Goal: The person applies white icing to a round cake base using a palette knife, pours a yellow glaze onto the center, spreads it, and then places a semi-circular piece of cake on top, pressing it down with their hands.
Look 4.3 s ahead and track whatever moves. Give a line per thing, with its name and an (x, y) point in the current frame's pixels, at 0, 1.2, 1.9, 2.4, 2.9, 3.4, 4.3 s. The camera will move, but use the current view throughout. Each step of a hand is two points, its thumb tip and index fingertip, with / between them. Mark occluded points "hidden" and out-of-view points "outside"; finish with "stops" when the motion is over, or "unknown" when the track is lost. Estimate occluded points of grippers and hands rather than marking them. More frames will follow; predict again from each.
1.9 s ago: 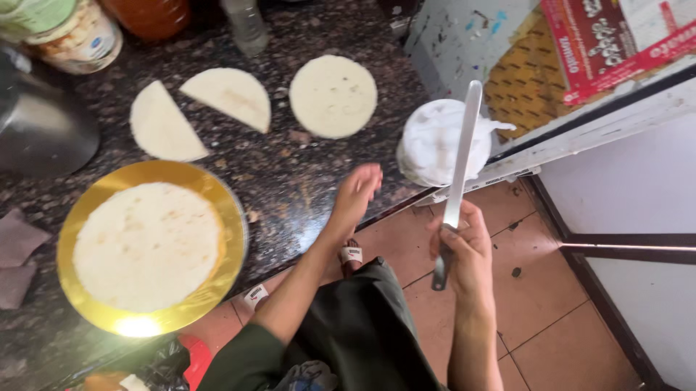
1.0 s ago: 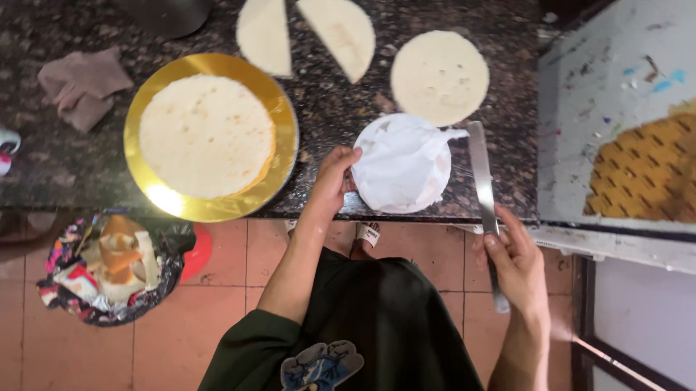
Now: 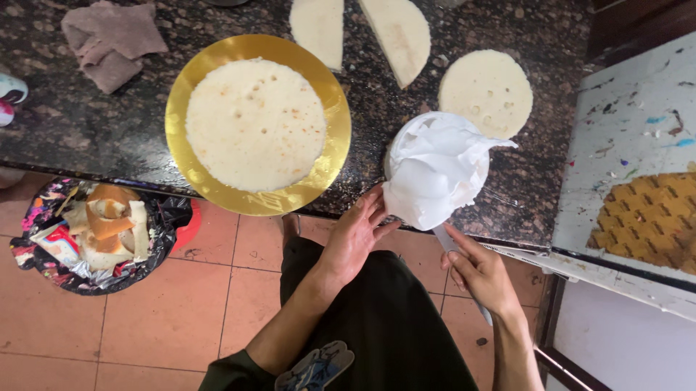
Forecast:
palette knife: (448, 241) (502, 209) (409, 205) (317, 158) (473, 221) (522, 201) (478, 239)
left hand: (359, 201)/(385, 184) (391, 190)/(394, 175) (330, 208)/(336, 166) (179, 205)/(174, 160) (384, 214)/(388, 196) (388, 208)/(388, 190) (387, 212)/(392, 197)
right hand: (453, 257)/(449, 226) (523, 235)/(503, 201) (424, 229)/(417, 197) (357, 192)/(335, 156) (483, 250)/(481, 224) (535, 236)/(534, 209) (501, 270)/(493, 240)

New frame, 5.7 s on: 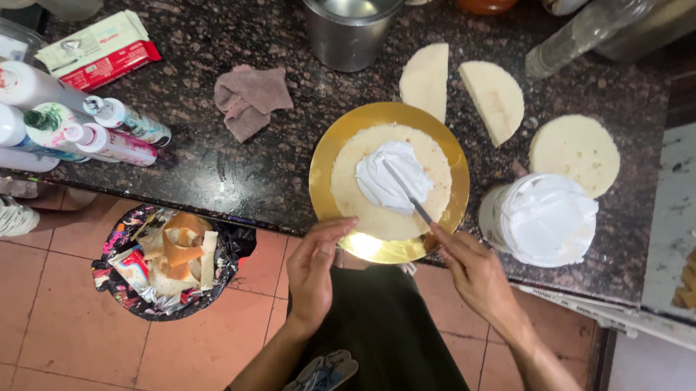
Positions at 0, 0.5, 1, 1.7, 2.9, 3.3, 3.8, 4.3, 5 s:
palette knife: (426, 217) (433, 229) (476, 213) (440, 245) (628, 295) (624, 238) (624, 238) hidden hidden
left hand: (331, 241)/(349, 229) (310, 209)/(311, 184) (317, 211)/(315, 186) (317, 212)/(315, 186) (496, 279)/(490, 267) (514, 291)/(522, 289) (429, 240)/(445, 227) (46, 165)/(26, 169) outside
right hand: (440, 251)/(431, 222) (447, 263)/(435, 235) (485, 249)/(484, 220) (459, 264)/(445, 240) (594, 297)/(602, 280) (615, 274)/(628, 256) (497, 255)/(487, 239) (276, 249)/(267, 233) (193, 266)/(181, 241)

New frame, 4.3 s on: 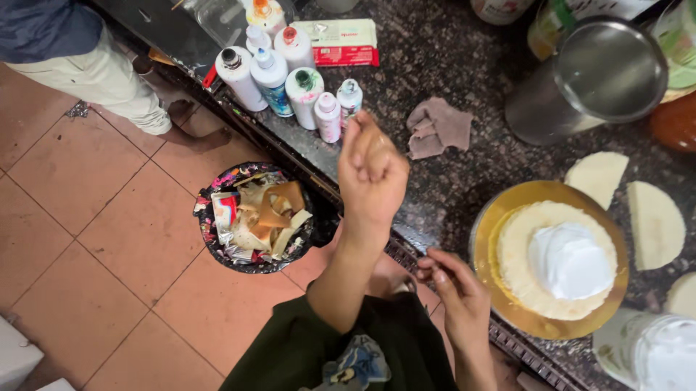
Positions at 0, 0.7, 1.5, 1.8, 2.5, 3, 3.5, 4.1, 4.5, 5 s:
clear plastic jug: (339, 4) (339, 4) (339, 4) (339, 4) outside outside outside stops
left hand: (351, 116)/(355, 116) (351, 95)/(345, 77) (419, 78)/(444, 80) (445, 25)/(442, 7) outside outside outside outside outside outside
right hand: (437, 271)/(431, 253) (415, 254)/(416, 229) (447, 225)/(444, 201) (426, 159)/(424, 139) (407, 80)/(403, 65) (426, 4)/outside outside outside outside outside

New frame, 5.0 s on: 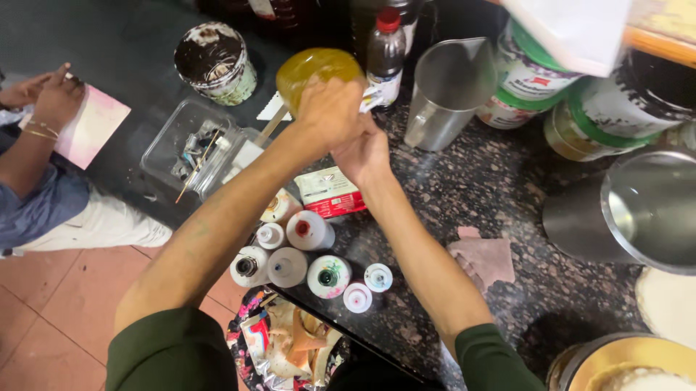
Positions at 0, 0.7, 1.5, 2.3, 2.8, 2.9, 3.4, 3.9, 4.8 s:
large bottle of yellow glaze: (320, 87) (314, 101) (539, 347) (465, 342) (478, 349) (477, 350) (488, 359) (449, 331) outside
white bottle cap: hidden hidden hidden (457, 296) (522, 368) (525, 370) outside outside outside
left hand: (365, 123)/(359, 97) (346, 132)/(338, 116) (548, 372)/(527, 341) (454, 390)/(463, 347) (492, 375)/(495, 362) (492, 375)/(497, 366) outside/(510, 382) (477, 387)/(453, 386) outside
right hand: (364, 110)/(350, 97) (362, 115)/(324, 103) (523, 320)/(472, 285) (442, 359)/(425, 339) (492, 358)/(516, 319) (501, 364)/(512, 326) outside/(526, 385) (471, 367)/(479, 349) outside

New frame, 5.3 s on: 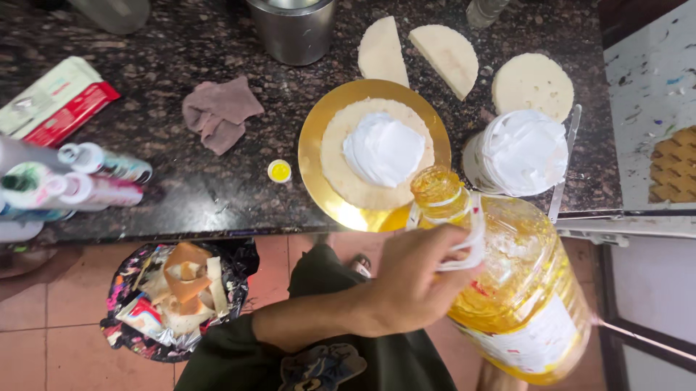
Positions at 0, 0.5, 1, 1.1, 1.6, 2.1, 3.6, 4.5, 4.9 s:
palette knife: (565, 165) (565, 165) (565, 165) (565, 165) (565, 165) (565, 165) (540, 148) (421, 164) (403, 167)
large bottle of yellow glaze: (509, 280) (536, 245) (532, 235) (537, 237) (479, 207) (211, 225) (147, 72) stops
left hand: (476, 266)/(463, 250) (488, 253)/(488, 227) (493, 254)/(491, 231) (491, 254)/(491, 232) (558, 240)/(539, 209) (129, 233)/(121, 224) (272, 154)/(269, 138) (291, 145)/(290, 125) (293, 143)/(291, 123)
right hand: (522, 275)/(495, 247) (576, 322)/(553, 291) (598, 327)/(577, 297) (598, 325)/(577, 295) (536, 279)/(517, 250) (289, 220)/(265, 219) (521, 186)/(524, 179) (434, 204)/(432, 175) (418, 199)/(410, 174)

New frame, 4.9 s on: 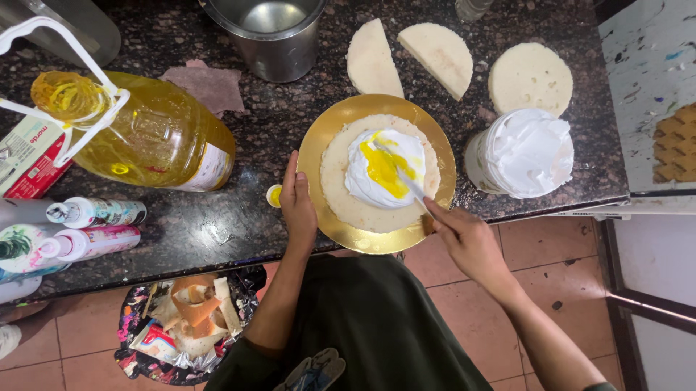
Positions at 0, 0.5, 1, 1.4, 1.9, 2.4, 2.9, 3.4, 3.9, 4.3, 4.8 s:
palette knife: (425, 202) (427, 204) (420, 213) (441, 206) (451, 207) (427, 215) (432, 217) (401, 226) (421, 224) (441, 225) (426, 217)
left hand: (301, 174)/(297, 152) (298, 172)/(294, 152) (297, 170)/(293, 151) (297, 171)/(293, 151) (300, 181)/(293, 160) (307, 206)/(287, 184) (306, 207)/(290, 185) (299, 198)/(288, 180) (308, 205)/(292, 185) (304, 200)/(287, 179) (310, 211)/(290, 185)
right hand: (441, 224)/(430, 197) (440, 230)/(425, 202) (437, 223)/(425, 199) (439, 224)/(428, 200) (463, 240)/(454, 215) (441, 229)/(431, 203) (433, 245)/(423, 219) (422, 241)/(417, 216) (437, 242)/(426, 217) (454, 242)/(446, 218) (435, 225)/(426, 201)

